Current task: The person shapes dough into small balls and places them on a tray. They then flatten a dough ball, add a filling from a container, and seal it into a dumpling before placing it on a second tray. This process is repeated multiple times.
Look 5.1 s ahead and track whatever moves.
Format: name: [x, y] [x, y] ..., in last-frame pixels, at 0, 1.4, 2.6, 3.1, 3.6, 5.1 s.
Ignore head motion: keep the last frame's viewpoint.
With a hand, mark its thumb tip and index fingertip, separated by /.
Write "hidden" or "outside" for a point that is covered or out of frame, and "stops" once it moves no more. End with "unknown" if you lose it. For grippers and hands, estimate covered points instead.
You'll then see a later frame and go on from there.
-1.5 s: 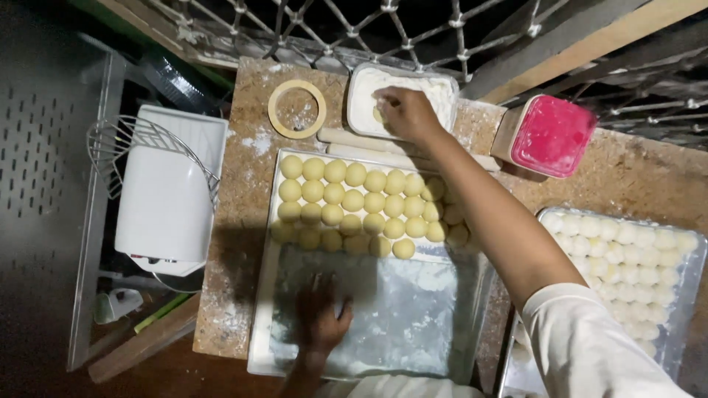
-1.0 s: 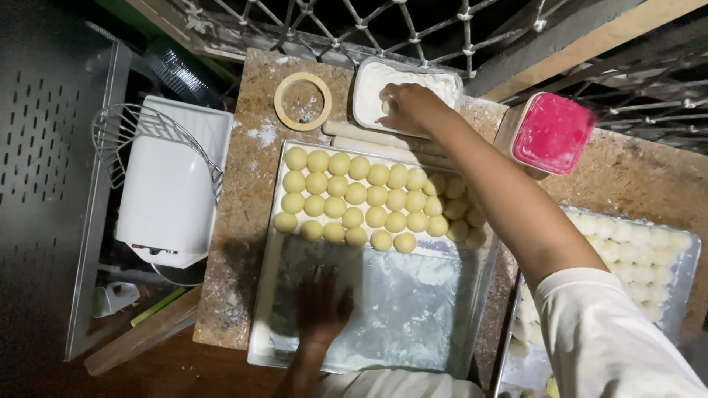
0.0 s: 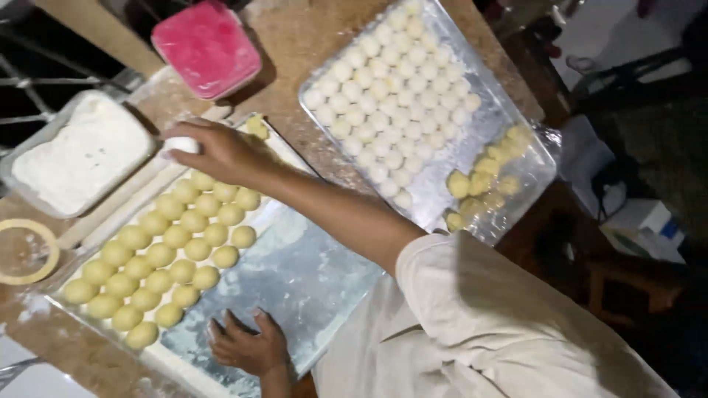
small dough ball: [181, 146] [419, 196] stops
small dough ball: hidden [330, 287] [256, 328] hidden hidden hidden
left hand: [254, 311]/[225, 313] [298, 296]/[295, 276] [267, 334]/[259, 328] [269, 318]/[236, 311] [273, 319]/[255, 304] [252, 338]/[242, 327]
right hand: [170, 155]/[168, 139] [424, 293]/[403, 251] [460, 220]/[454, 202] [298, 303]/[282, 290] [292, 295]/[273, 280] [306, 289]/[288, 270]

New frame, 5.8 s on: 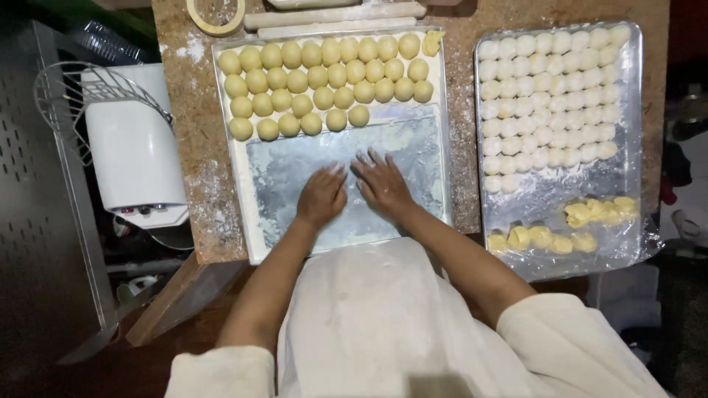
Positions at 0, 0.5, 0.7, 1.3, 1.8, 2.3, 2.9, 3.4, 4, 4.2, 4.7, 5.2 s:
small dough ball: hidden hidden [290, 190] hidden hidden hidden hidden hidden hidden hidden [323, 192] [320, 178]
left hand: [340, 184]/[345, 172] [331, 166]/[329, 156] [305, 186]/[304, 182] [324, 176]/[323, 177] [329, 166]/[325, 167] [304, 161]/[301, 164] [332, 186]/[328, 188] [337, 170]/[332, 169] [351, 188]/[344, 190] [336, 177]/[329, 181] [334, 185]/[328, 176] [311, 197]/[303, 182]
right hand: [364, 179]/[357, 157] [371, 165]/[379, 166] [389, 178]/[390, 177] [368, 176]/[367, 170] [368, 167]/[372, 167] [380, 164]/[384, 162] [370, 187]/[375, 186] [370, 170]/[376, 171] [400, 187]/[414, 166] [403, 186]/[419, 164] [365, 161]/[370, 156] [373, 166]/[382, 168]

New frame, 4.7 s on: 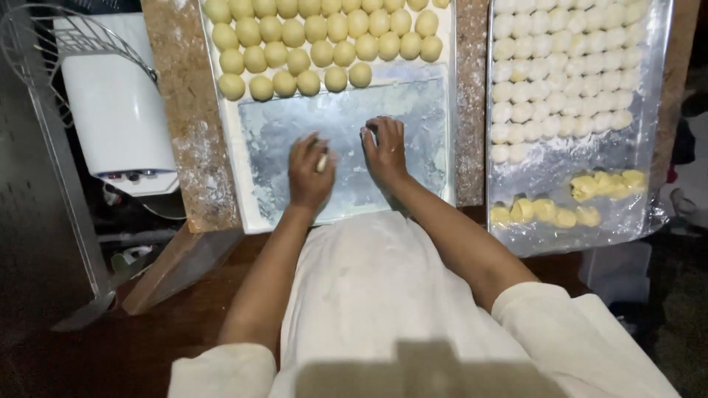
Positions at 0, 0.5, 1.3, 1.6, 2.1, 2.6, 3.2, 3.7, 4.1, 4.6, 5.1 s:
small dough ball: [322, 163] [318, 148] [348, 163] [338, 166] [332, 159] [339, 159] [348, 147] [345, 152] [350, 159] [371, 155] [405, 181]
left hand: [333, 155]/[326, 145] [309, 168]/[300, 151] [341, 146]/[359, 154] [316, 132]/[351, 123] [312, 118]/[344, 113] [327, 123]/[343, 126] [327, 122]/[342, 124] [341, 124]/[352, 128] [345, 127]/[367, 129] [370, 148]/[375, 133] [416, 191]/[414, 164]
right hand: [366, 130]/[371, 125] [375, 136]/[383, 139] [357, 172]/[354, 154] [346, 174]/[342, 167] [340, 167]/[337, 157] [344, 159]/[344, 143] [359, 146]/[356, 129] [351, 166]/[352, 137] [360, 167]/[353, 160] [383, 157]/[381, 147] [417, 165]/[411, 150]

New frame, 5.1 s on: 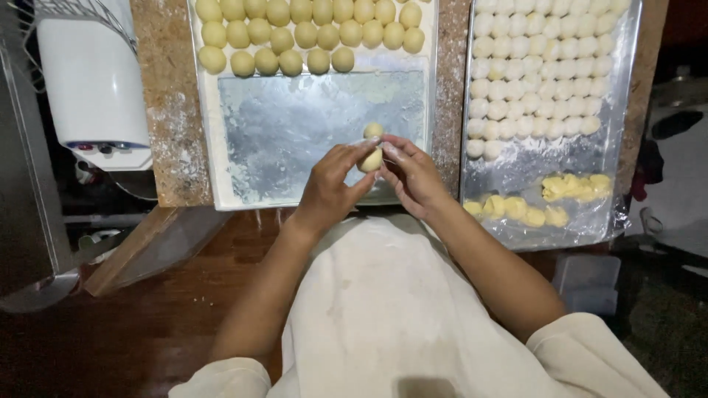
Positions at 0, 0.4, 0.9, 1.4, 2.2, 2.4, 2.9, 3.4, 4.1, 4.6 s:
small dough ball: [371, 159] [408, 177] [394, 174] [362, 126] outside outside outside outside outside [548, 148]
left hand: [379, 169]/[378, 141] [411, 186]/[411, 156] [400, 194]/[393, 152] [291, 133]/[260, 103] [280, 122]/[260, 96] [277, 115]/[260, 91] [278, 117]/[260, 94] [281, 123]/[261, 97] [287, 122]/[269, 98] [299, 126]/[280, 105]
right hand: [387, 149]/[382, 136] [412, 166]/[406, 149] [384, 173]/[378, 158] [371, 130]/[367, 119] outside outside outside outside outside [543, 158]/[555, 149]

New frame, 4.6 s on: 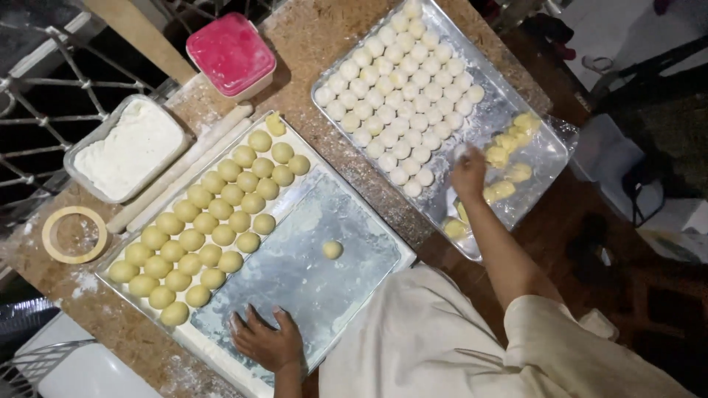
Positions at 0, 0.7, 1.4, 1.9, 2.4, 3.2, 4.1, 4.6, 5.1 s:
small dough ball: [461, 153] [438, 164] stops
small dough ball: [332, 250] [332, 250] [323, 245] [333, 259] [338, 266] [333, 263] [332, 256] [335, 257] [339, 266]
left hand: [274, 309]/[248, 307] [280, 313]/[254, 310] [315, 252]/[325, 236] [327, 277]/[316, 249] [336, 274]/[341, 269] [333, 284]/[322, 263] [332, 272]/[327, 251] [334, 270]/[327, 249] [342, 279]/[338, 264]
right hand: [467, 155]/[469, 139] [474, 147]/[477, 133] [416, 189]/[411, 170] [341, 255]/[326, 254] [340, 259]/[328, 262] [342, 266]/[326, 253] [344, 262]/[327, 248] [344, 250]/[330, 245] [340, 255]/[331, 262]

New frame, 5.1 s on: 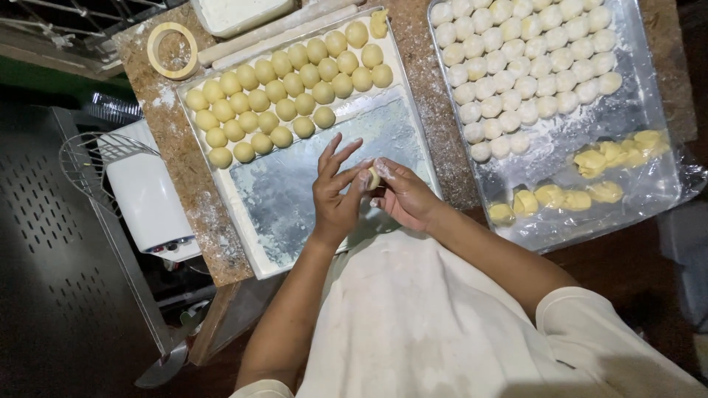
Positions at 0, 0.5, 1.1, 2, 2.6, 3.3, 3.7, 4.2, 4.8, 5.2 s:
small dough ball: [372, 177] [371, 176] [361, 148] [218, 1] [225, 8] outside [401, 27] [554, 126] [542, 132] [542, 132]
yellow dough piece: [590, 163] [590, 163] [590, 163] [590, 163] [590, 163] [590, 163] [590, 163] [590, 163] [586, 156] [605, 140]
left hand: [370, 174]/[373, 160] [365, 173]/[367, 156] [357, 160]/[356, 141] [285, 184]/[269, 176] [290, 186]/[270, 174] [293, 183]/[279, 178] [306, 185]/[287, 174] [318, 193]/[298, 182] stops
right hand: [378, 165]/[366, 168] [377, 165]/[363, 165] [368, 154]/[360, 139] [219, 10]/[222, 4] [219, 7]/[222, 10] [237, 16]/[229, 3] [395, 34]/[401, 16] [552, 131]/[568, 119] [581, 169]/[602, 148] [610, 139]/[629, 120]

